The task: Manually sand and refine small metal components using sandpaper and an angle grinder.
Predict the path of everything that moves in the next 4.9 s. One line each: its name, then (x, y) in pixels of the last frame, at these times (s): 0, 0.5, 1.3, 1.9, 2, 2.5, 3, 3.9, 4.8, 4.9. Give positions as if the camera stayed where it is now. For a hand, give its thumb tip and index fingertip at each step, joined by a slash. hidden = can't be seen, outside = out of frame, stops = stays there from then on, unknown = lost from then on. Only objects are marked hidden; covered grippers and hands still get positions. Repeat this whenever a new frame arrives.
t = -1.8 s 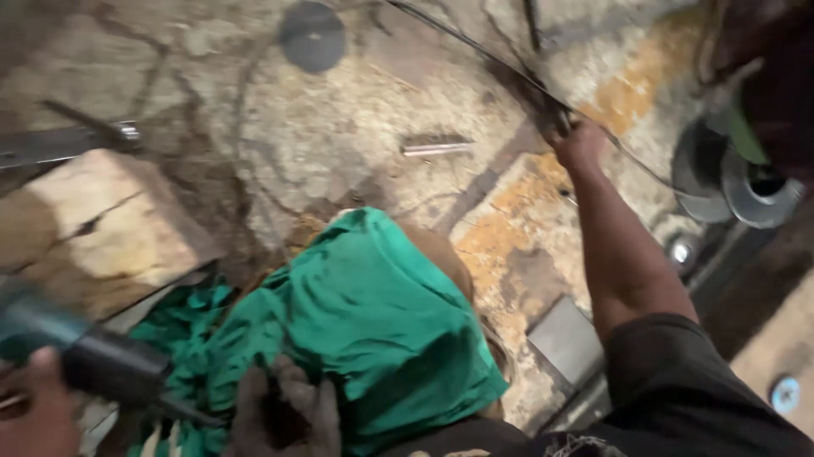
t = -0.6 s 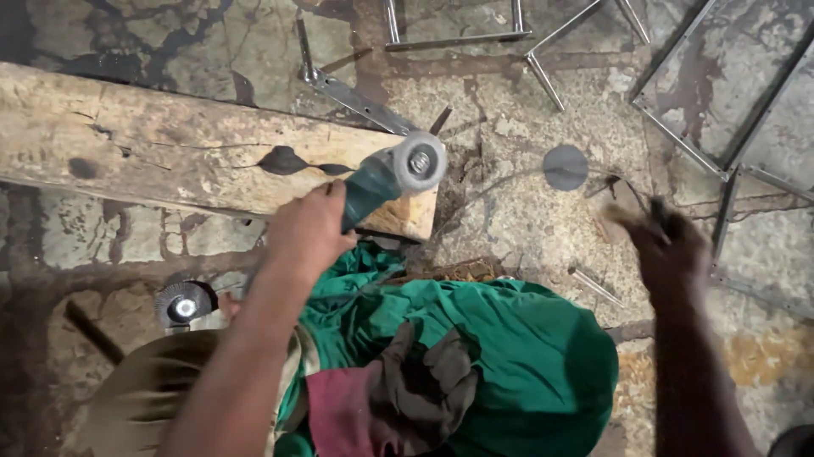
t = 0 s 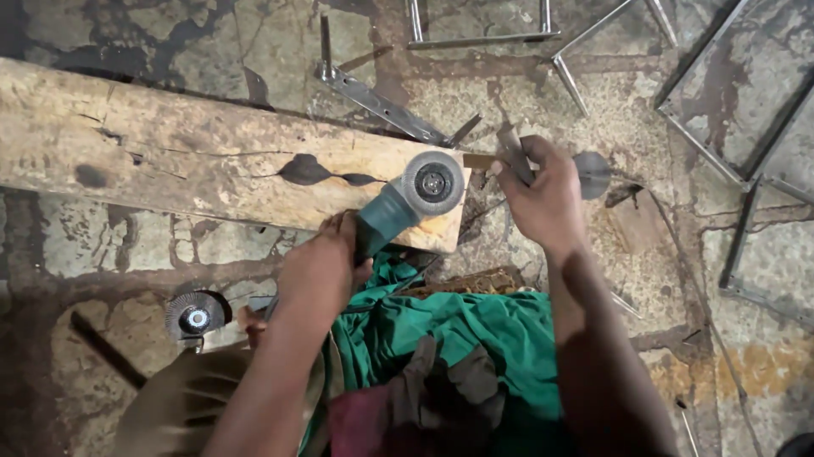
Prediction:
teal angle grinder with flap disc: (394, 208) (419, 210) (418, 210) (416, 210) (416, 211) (415, 207) (417, 214) (424, 205) stops
thick steel rod: (516, 155) (507, 177) (508, 176) (503, 177) (500, 178) (473, 182) (460, 186) (611, 143) (474, 183) (566, 161)
small flat brass-colored plate: (480, 161) (474, 184) (470, 177) (465, 179) (463, 180) (440, 178) (433, 181) (439, 175) stops
left hand: (368, 269)/(345, 212) (432, 235)/(414, 148) (457, 237)/(417, 157) (457, 227)/(410, 171) (458, 228)/(405, 177) (456, 220)/(412, 159) (435, 192)/(437, 171) (434, 181)/(431, 173) stops
right hand: (497, 166)/(509, 158) (496, 185)/(508, 169) (487, 181)/(496, 174) (483, 184)/(494, 176) (481, 184)/(491, 175) (465, 188)/(470, 172) (462, 188)/(458, 176) (559, 186)/(552, 168) (507, 214)/(511, 219) (517, 205)/(502, 211)

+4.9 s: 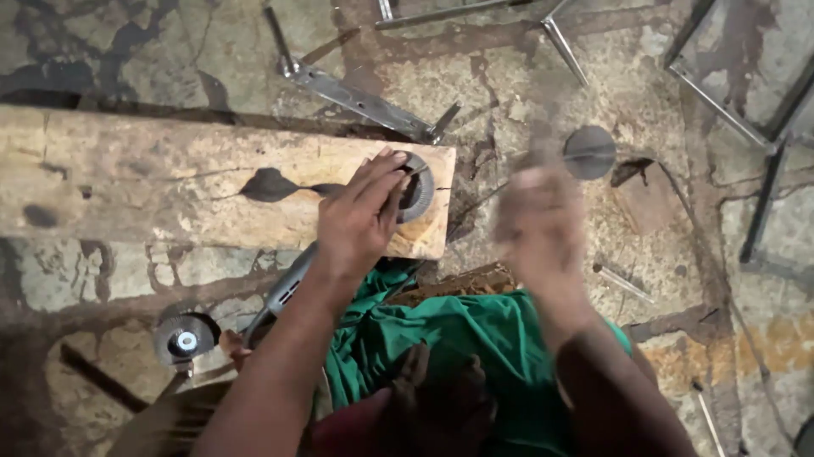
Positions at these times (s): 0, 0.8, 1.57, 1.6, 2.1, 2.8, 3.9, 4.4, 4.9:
teal angle grinder with flap disc: (389, 209) (383, 208) (386, 206) (386, 204) (386, 214) (389, 220) (379, 211) (376, 208) (368, 224)
thick steel rod: (542, 146) (622, 108) (467, 196) (434, 177) (585, 125) (566, 141) (598, 139) (438, 160) (505, 151)
small flat brass-colored plate: (407, 174) (403, 170) (408, 167) (401, 165) (408, 178) (407, 182) (403, 175) (386, 165) (341, 157)
left hand: (399, 181)/(398, 172) (395, 181)/(392, 171) (401, 176)/(395, 167) (400, 176)/(395, 168) (400, 184)/(396, 175) (400, 185)/(396, 178) (397, 182)/(395, 171) (391, 175)/(385, 160) (349, 162)/(354, 155)
right hand: (490, 200)/(476, 207) (533, 180)/(521, 183) (473, 220)/(461, 214) (468, 219)/(458, 213) (537, 173)/(516, 178) (491, 196)/(479, 207) (450, 228)/(448, 224) (449, 208)/(450, 216) (474, 183)/(478, 176)

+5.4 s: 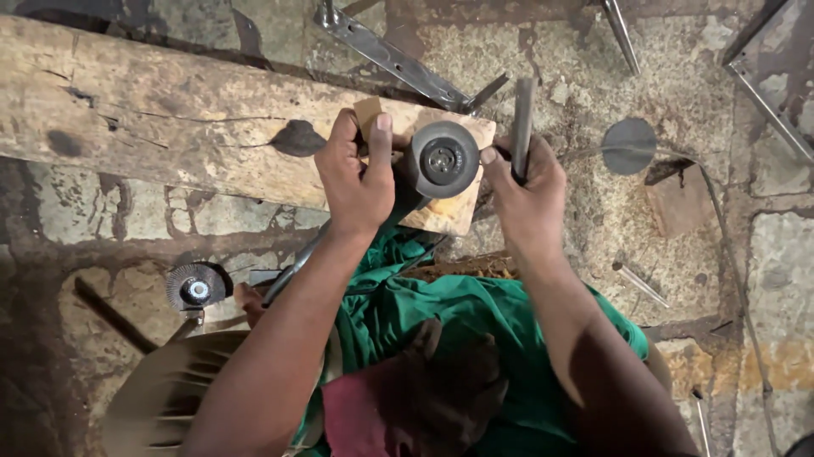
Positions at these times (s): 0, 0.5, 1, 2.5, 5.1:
thick steel rod: (521, 129) (517, 133) (504, 147) (524, 142) (559, 122)
small flat brass-colored plate: (369, 117) (381, 132) (416, 127) (455, 151) (500, 140)
left hand: (384, 117)/(385, 128) (390, 138)/(386, 154) (419, 138)/(417, 121) (443, 159)/(441, 137) outside
right hand: (481, 155)/(493, 148) (476, 163)/(489, 157) (466, 178)/(483, 172) (470, 178)/(496, 162) (520, 153)/(534, 138)

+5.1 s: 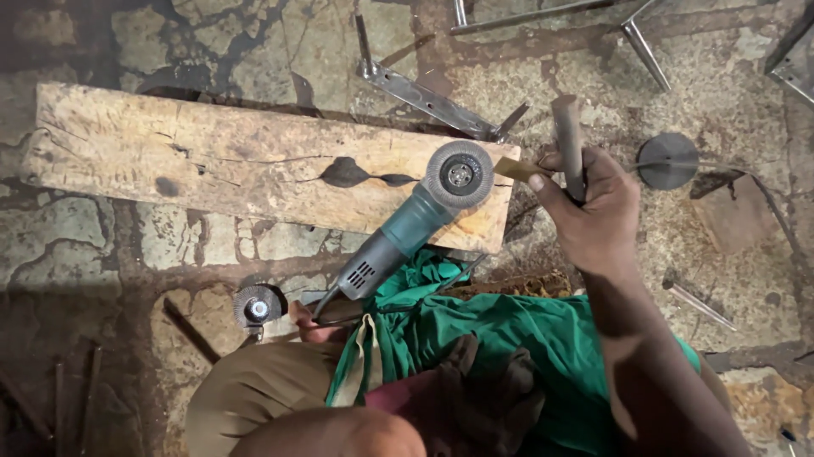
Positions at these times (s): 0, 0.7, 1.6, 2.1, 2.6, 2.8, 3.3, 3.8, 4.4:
teal angle grinder with flap disc: (420, 215) (442, 203) (449, 210) (450, 212) (451, 211) (450, 211) (450, 211) (447, 205) (443, 203)
thick steel rod: (570, 150) (562, 158) (515, 164) (501, 177) (532, 163) (522, 168) (501, 178) (508, 175) (519, 172)
small flat brass-colored plate: (516, 169) (516, 181) (487, 175) (485, 179) (500, 173) (491, 176) (484, 177) (480, 170) (491, 175)
left hand: outside (480, 218)/(442, 145) (494, 229)/(440, 156) (493, 228)/(440, 161) (490, 220)/(449, 153) (495, 223)/(444, 156) (493, 226)/(447, 151) (495, 219)/(446, 143) (487, 209)/(440, 138)
right hand: (536, 179)/(549, 165) (534, 185)/(544, 172) (506, 181)/(520, 167) (504, 187)/(512, 171) (522, 177)/(534, 167) (514, 182)/(526, 170) (509, 188)/(514, 173) (510, 185)/(520, 169) (518, 183)/(529, 167)

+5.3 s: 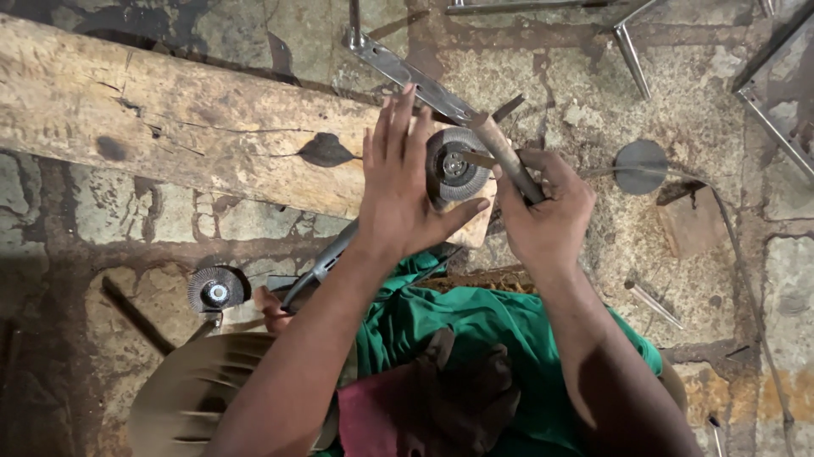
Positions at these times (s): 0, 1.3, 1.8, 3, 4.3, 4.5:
thick steel rod: (509, 160) (487, 164) (551, 133) (543, 150) (596, 138) (569, 185)
small flat brass-colored plate: (478, 160) hidden (458, 151) stops
left hand: (485, 201)/(427, 120) (467, 194)/(456, 136) (454, 161)/(454, 149) stops
right hand: (504, 169)/(518, 154) (492, 172)/(499, 157) (533, 153)/(538, 149) (510, 187)/(498, 199) (567, 174)/(554, 187) (584, 184)/(562, 180)

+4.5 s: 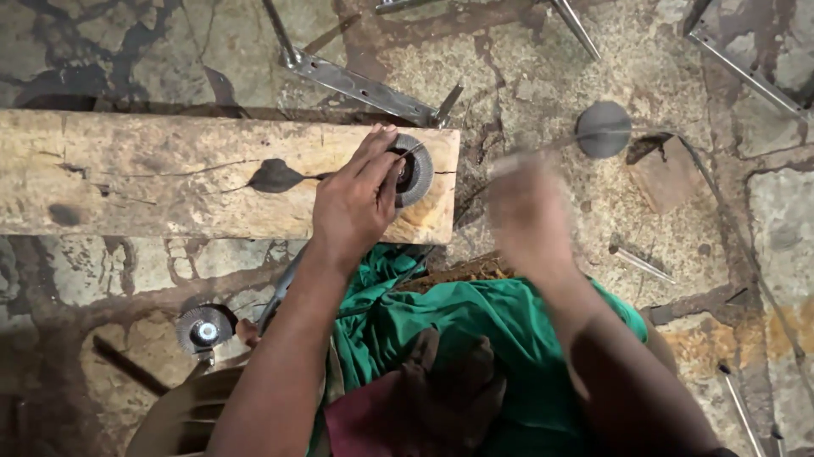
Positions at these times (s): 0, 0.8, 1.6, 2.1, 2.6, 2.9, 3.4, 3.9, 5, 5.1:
thick steel rod: (521, 163) (614, 108) (629, 102) (494, 171) (430, 156) (541, 158) (444, 151) (523, 129) (525, 108) (516, 112)
small flat brass-colored plate: (406, 154) (405, 153) (404, 153) (404, 154) (396, 151) (404, 154) (399, 151) (404, 152) (374, 141) (370, 143)
left hand: (398, 164)/(394, 154) (395, 164)/(392, 155) (395, 165)/(391, 154) (393, 163)/(391, 156) (390, 160)/(388, 153) (395, 164)/(394, 154) (396, 164)/(394, 156) (395, 161)/(395, 150) (379, 150)/(375, 132) (376, 151)/(371, 136)
right hand: (537, 159)/(512, 160) (539, 176)/(525, 167) (573, 146)/(545, 157) (500, 176)/(486, 186) (462, 190)/(458, 209) (533, 184)/(503, 198) (473, 187)/(467, 202) (507, 154)/(499, 193) (517, 152)/(496, 140) (510, 153)/(490, 142)

